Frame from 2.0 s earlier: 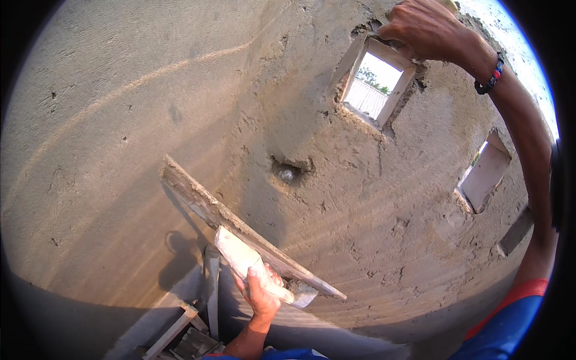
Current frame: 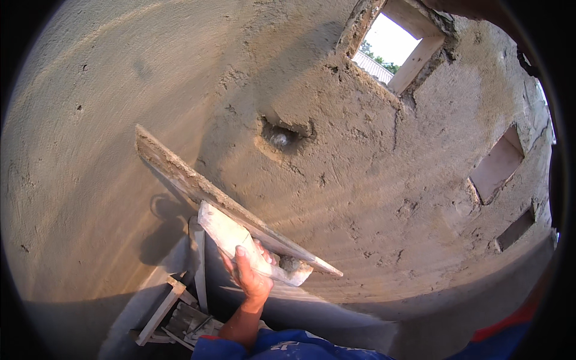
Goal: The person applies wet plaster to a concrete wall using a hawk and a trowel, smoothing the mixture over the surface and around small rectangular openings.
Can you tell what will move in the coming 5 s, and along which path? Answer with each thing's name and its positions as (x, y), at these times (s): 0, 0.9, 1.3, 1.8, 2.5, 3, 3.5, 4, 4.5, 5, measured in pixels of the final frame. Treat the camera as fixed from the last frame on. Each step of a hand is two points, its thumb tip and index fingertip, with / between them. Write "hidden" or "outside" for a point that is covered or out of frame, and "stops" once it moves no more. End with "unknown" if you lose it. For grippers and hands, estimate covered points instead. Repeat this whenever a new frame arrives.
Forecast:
wooden plastering hawk with handle: (229, 209) (220, 216) (224, 217) (216, 217) (230, 217) (235, 215) (244, 215) (234, 215) (247, 217) (243, 216)
metal trowel with wooden handle: hidden hidden hidden hidden hidden hidden (470, 4) (445, 38) (440, 47) (445, 38)
left hand: (232, 249)/(233, 235) (223, 256)/(217, 238) (225, 256)/(225, 240) (219, 258)/(215, 242) (229, 256)/(231, 243) (234, 256)/(234, 241) (238, 256)/(233, 240) (236, 256)/(231, 241) (249, 259)/(243, 242) (245, 259)/(237, 241)

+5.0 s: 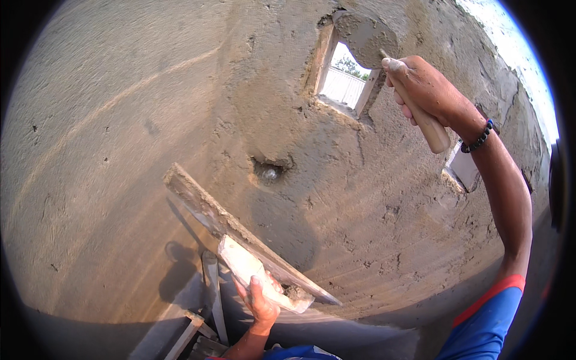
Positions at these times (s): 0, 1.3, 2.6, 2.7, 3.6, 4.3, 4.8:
wooden plastering hawk with handle: (245, 242) (248, 237) (252, 241) (245, 244) (243, 245) (212, 261) (208, 263)
metal trowel with wooden handle: (383, 55) (404, 42) (398, 46) (373, 62) (381, 68) (290, 83) (301, 70)
left hand: (250, 278)/(243, 265) (252, 271)/(247, 261) (260, 275)/(247, 262) (254, 276)/(245, 263) (249, 280)/(233, 266) (224, 296)/(210, 280) (214, 297)/(207, 284)
right hand: (387, 68)/(398, 100) (412, 64)/(423, 72) (400, 75)/(397, 85) (371, 89)/(367, 95) (374, 93)/(375, 106) (287, 105)/(272, 115) (307, 69)/(296, 87)

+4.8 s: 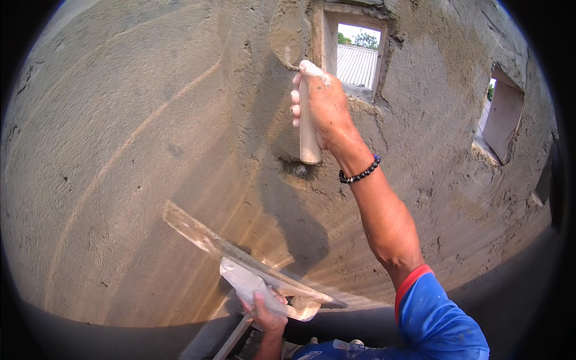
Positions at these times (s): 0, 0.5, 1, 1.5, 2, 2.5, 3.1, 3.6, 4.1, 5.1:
wooden plastering hawk with handle: (247, 263) (254, 260) (262, 253) (262, 253) (280, 246) (292, 242) (283, 244) stops
metal trowel with wooden handle: (294, 67) (306, 64) (311, 98) (405, 98) (419, 106) (392, 97) (364, 120) (371, 112) (383, 102) (408, 53)
left hand: (252, 294)/(247, 282) (259, 291)/(254, 278) (274, 287)/(261, 271) (275, 285)/(262, 272) (286, 278)/(276, 266) (297, 273)/(287, 262) (288, 274)/(280, 264) (287, 279)/(278, 268) (287, 281)/(279, 271) (286, 278)/(274, 268)
right hand: (300, 65)/(294, 85) (317, 62)/(309, 82) (323, 105)/(313, 122) (405, 158)/(409, 124) (438, 157)/(431, 117) (436, 150)/(428, 128) (368, 177)/(376, 156) (390, 171)/(397, 152) (398, 153)/(395, 127) (442, 102)/(437, 76)

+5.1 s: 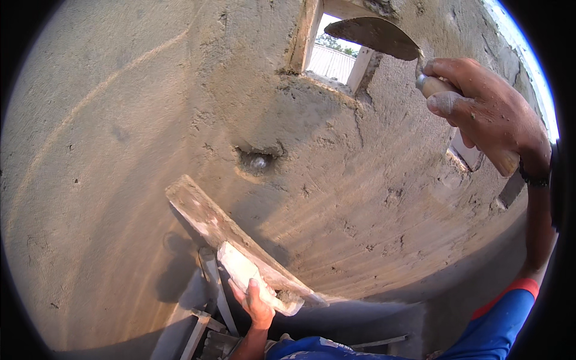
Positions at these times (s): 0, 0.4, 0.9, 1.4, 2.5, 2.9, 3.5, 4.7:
wooden plastering hawk with handle: (239, 247) (249, 243) (243, 248) (254, 243) (265, 240) stops
metal trowel with wooden handle: (417, 56) (424, 40) outside (420, 46) (449, 2) outside (460, 59) (431, 69)
left hand: (250, 281)/(233, 269) (258, 277)/(242, 267) (252, 278)/(236, 270) (259, 277)/(242, 268) (269, 275)/(253, 265) (269, 273)/(254, 263) (270, 273)/(255, 262) (273, 273)/(260, 264)
right hand: (443, 110)/(438, 83) (474, 57)/(456, 44) (502, 50)/(479, 21) (482, 86)/(467, 68) (479, 44)/(460, 18) (489, 21)/outside (506, 81)/(491, 61) (478, 108)/(473, 93)

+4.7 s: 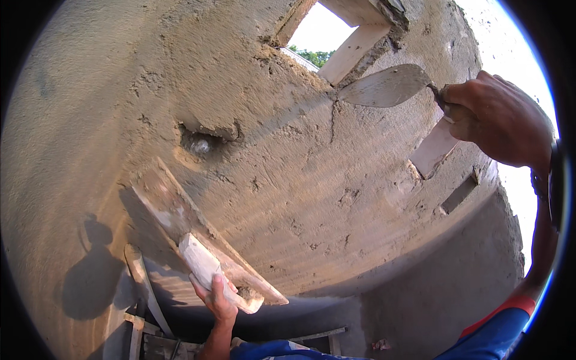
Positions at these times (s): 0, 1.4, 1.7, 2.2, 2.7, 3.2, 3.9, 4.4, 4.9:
metal trowel with wooden handle: (426, 84) (418, 77) (464, 37) (435, 68) (476, 40) (472, 53) (471, 64) (449, 53) (410, 85)
right hand: (463, 129)/(460, 115) (464, 106)/(460, 102) (494, 82)/(489, 67) (482, 104)/(482, 104) (503, 85)/(497, 67) (497, 91)/(494, 72) (498, 103)/(493, 82) (483, 87)/(476, 73) (460, 116)/(457, 108)

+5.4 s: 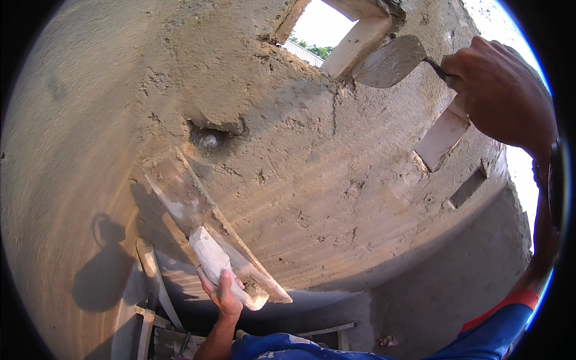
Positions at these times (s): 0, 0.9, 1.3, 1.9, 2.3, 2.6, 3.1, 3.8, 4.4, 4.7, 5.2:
wooden plastering hawk with handle: (211, 231) (207, 234) (208, 231) (206, 234) (212, 235) (212, 236) (217, 235) (213, 234) (228, 229) (222, 236) (215, 232)
metal trowel with wooden handle: (423, 59) (392, 106) (391, 111) (426, 90) (396, 89) (445, 40) (402, 62) (414, 43) (407, 43) (432, 11) (416, 39)
left hand: (221, 272)/(205, 258) (218, 274)/(194, 267) (217, 271)/(200, 261) (218, 274)/(196, 264) (223, 275)/(207, 263) (222, 276)/(210, 266) (227, 274)/(212, 264) (226, 273)/(217, 268) (236, 270)/(215, 261) (231, 275)/(211, 264) (225, 272)/(209, 260)
right hand: (469, 90)/(459, 83) (394, 160)/(400, 149) (402, 165)/(400, 144) (455, 135)/(458, 121) (451, 122)/(443, 103) (483, 85)/(474, 64) (473, 85)/(461, 77) (473, 63)/(464, 51) (458, 61)/(449, 45) (479, 46)/(470, 28) (472, 86)/(462, 61)

